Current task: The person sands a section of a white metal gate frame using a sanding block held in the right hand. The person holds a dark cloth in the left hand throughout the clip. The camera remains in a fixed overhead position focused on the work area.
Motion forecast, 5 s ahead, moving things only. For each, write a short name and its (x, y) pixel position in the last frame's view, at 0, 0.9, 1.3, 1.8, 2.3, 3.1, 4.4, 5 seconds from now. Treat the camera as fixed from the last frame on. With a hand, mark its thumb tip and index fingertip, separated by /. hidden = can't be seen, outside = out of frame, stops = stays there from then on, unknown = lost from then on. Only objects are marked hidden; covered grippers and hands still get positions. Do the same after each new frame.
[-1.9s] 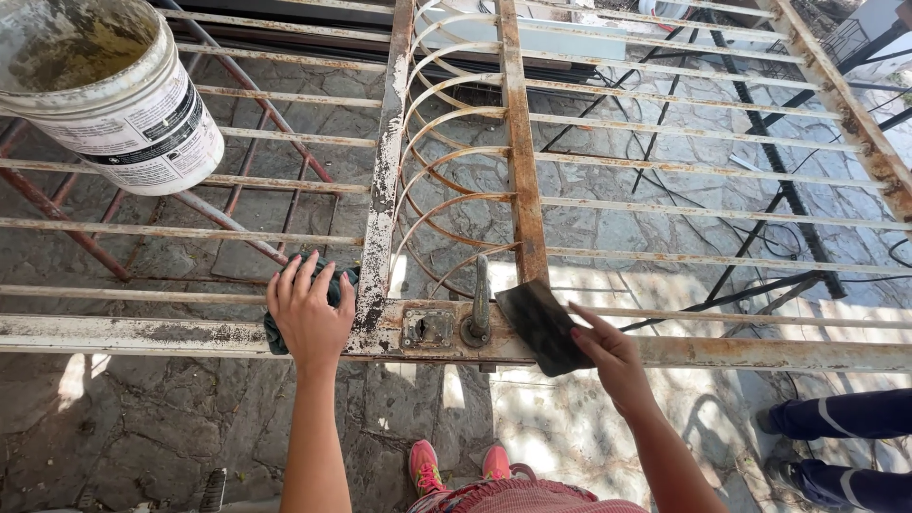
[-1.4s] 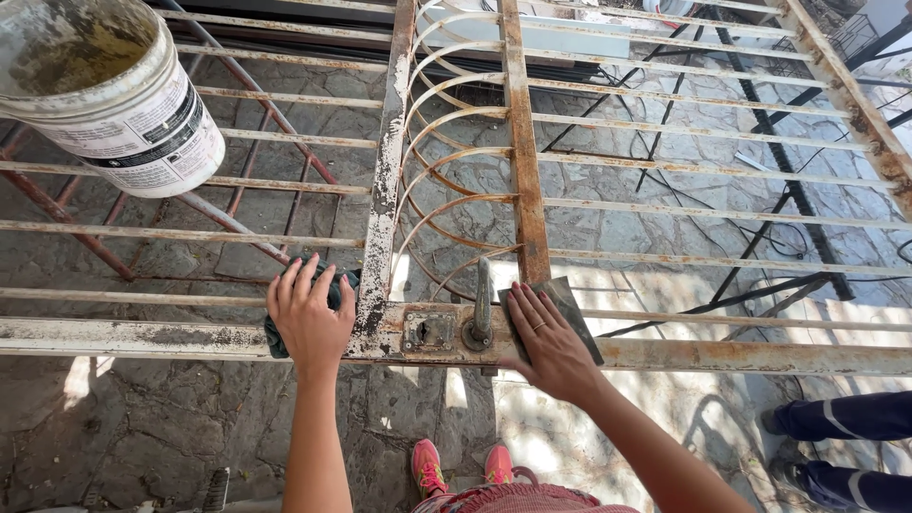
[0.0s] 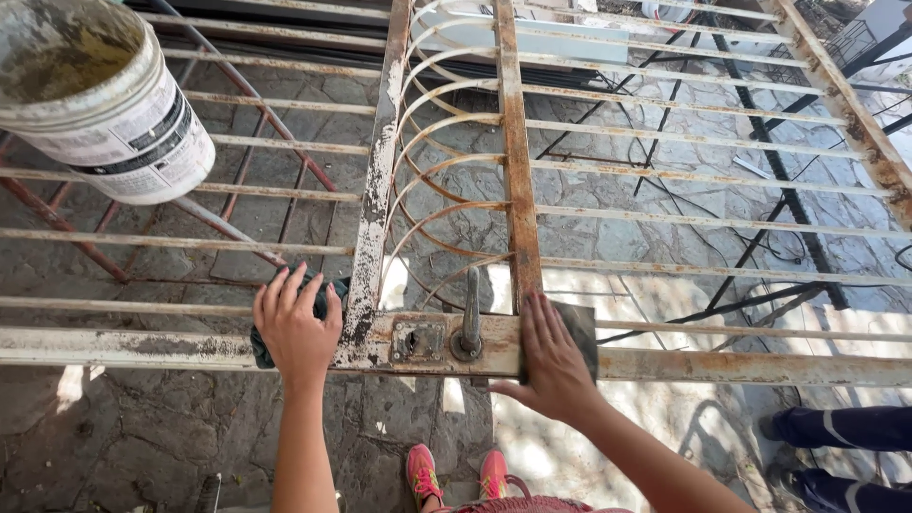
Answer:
dark sandpaper sheet: (559, 342) (538, 382) (511, 337) (523, 335) (525, 334) (517, 354) (511, 385) (501, 373)
left hand: (331, 288)/(320, 276) (325, 287)/(316, 275) (316, 292)/(309, 279) (310, 295)/(301, 281) (305, 290)/(281, 270) (303, 285)/(278, 267) (297, 293)/(274, 272) (303, 300)/(280, 280)
right hand: (489, 388)/(523, 301) (485, 452)/(489, 367) (475, 421)/(463, 324) (531, 426)/(477, 333) (535, 427)/(478, 337) (463, 426)/(476, 321) (439, 439)/(478, 344) (428, 425)/(469, 333)

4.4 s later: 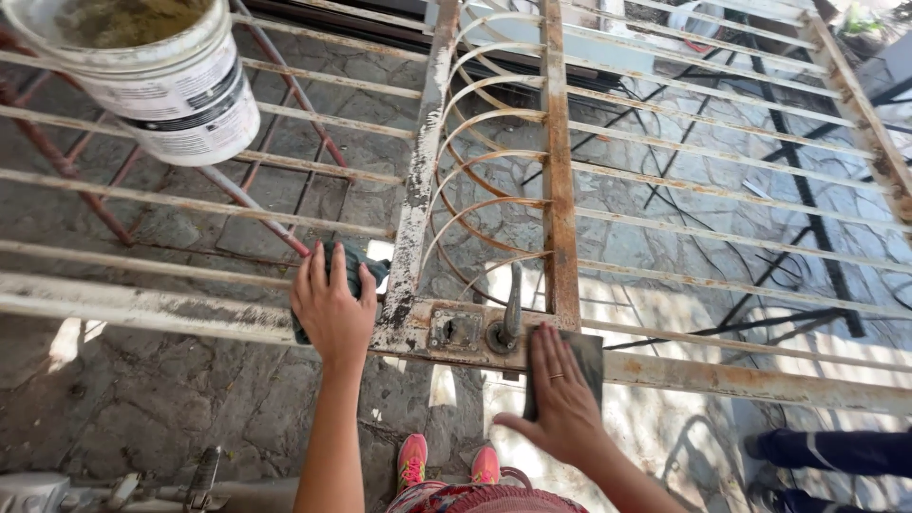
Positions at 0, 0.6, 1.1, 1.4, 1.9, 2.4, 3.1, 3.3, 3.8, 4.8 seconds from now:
dark sandpaper sheet: (566, 373) (558, 361) (592, 363) (585, 374) (597, 376) (585, 379) (579, 361) (553, 351) (583, 355) (582, 340)
right hand: (492, 419)/(535, 331) (484, 405)/(527, 320) (523, 400)/(563, 322) (517, 422)/(553, 335) (518, 427)/(532, 338) (551, 393)/(550, 349) (562, 390)/(547, 354) (531, 378)/(514, 343) (570, 388)/(550, 350) (566, 351)/(549, 329)

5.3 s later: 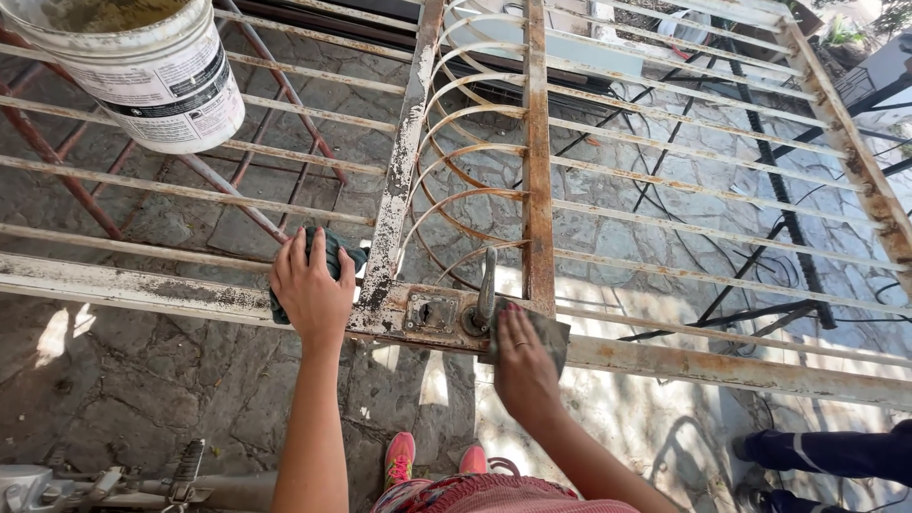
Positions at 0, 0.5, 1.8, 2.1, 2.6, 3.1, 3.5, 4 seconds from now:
dark sandpaper sheet: (527, 338) (558, 358) (547, 349) (549, 346) (551, 364) (521, 361) (540, 359) (525, 364)
right hand: (494, 345)/(498, 315) (529, 366)/(529, 333) (522, 359)/(516, 326) (513, 348)/(521, 324) (520, 372)/(529, 337) (499, 378)/(496, 336) (517, 372)/(520, 330) (497, 382)/(494, 346)

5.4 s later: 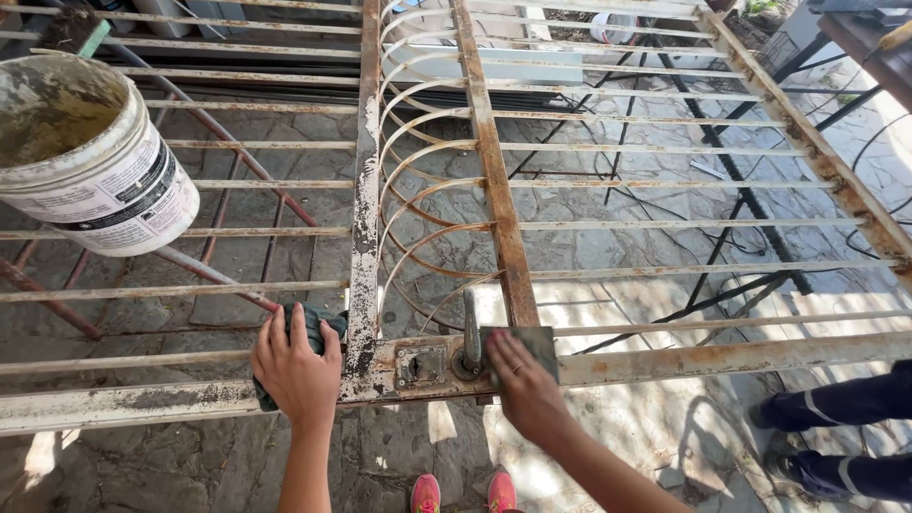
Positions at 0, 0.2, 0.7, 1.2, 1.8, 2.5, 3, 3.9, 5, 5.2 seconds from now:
dark sandpaper sheet: (519, 359) (545, 357) (529, 375) (534, 370) (553, 360) (515, 349) (524, 355) (508, 382) (543, 390) (528, 375)
left hand: (321, 325)/(298, 306) (320, 325)/(298, 307) (321, 322)/(299, 306) (316, 320)/(295, 304) (309, 321)/(287, 304) stops
right hand: (505, 376)/(486, 345) (514, 373)/(511, 338) (515, 403)/(490, 368) (515, 394)/(492, 360) (530, 376)/(521, 340) (482, 363)/(476, 330) (509, 383)/(487, 350) (466, 406)/(470, 363) (534, 418)/(510, 378) (524, 398)/(491, 354)

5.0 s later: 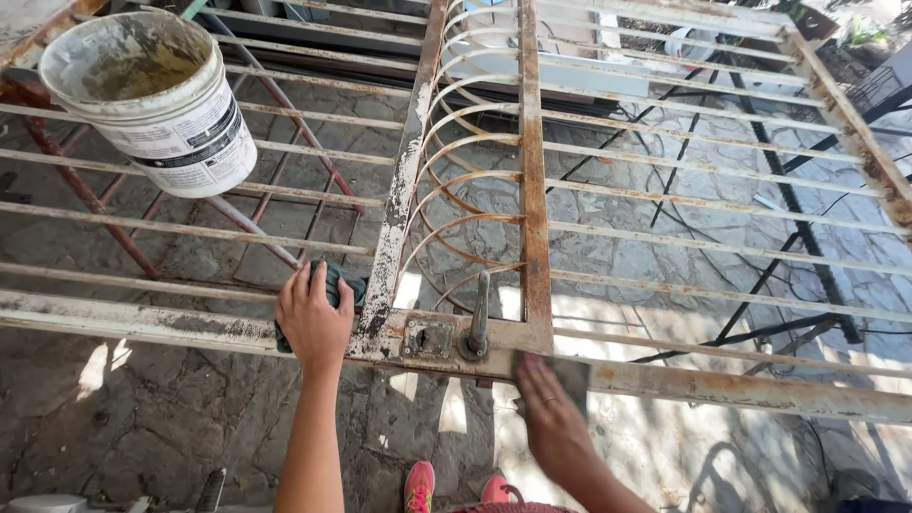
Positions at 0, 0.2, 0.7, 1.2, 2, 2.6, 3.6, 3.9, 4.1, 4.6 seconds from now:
dark sandpaper sheet: (550, 386) (538, 369) (573, 377) (537, 387) (542, 379) (536, 372) (528, 348) (530, 370) (525, 358) (554, 378)
right hand: (538, 412)/(520, 368) (531, 391)/(505, 343) (561, 396)/(543, 355) (520, 415)/(501, 369) (539, 407)/(507, 361) (525, 397)/(497, 360) (503, 369)/(489, 331) (501, 395)/(489, 354) (513, 374)/(493, 336) (535, 396)/(521, 358)

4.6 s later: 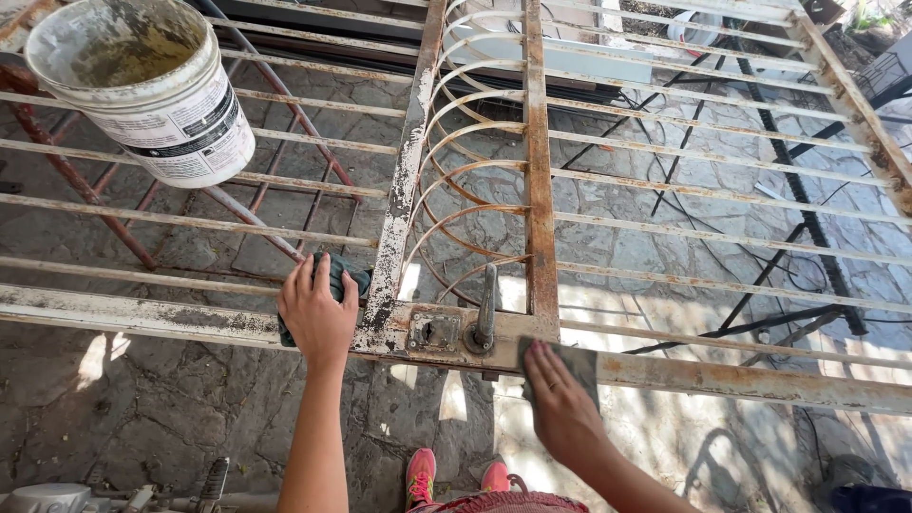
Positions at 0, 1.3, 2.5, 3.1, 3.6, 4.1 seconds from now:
dark sandpaper sheet: (559, 373) (566, 387) (569, 349) (569, 365) (546, 345) (566, 362)
right hand: (539, 391)/(525, 353) (558, 415)/(532, 372) (545, 365)/(540, 325) (549, 387)/(539, 348) (535, 362)/(517, 318) (552, 381)/(536, 340)

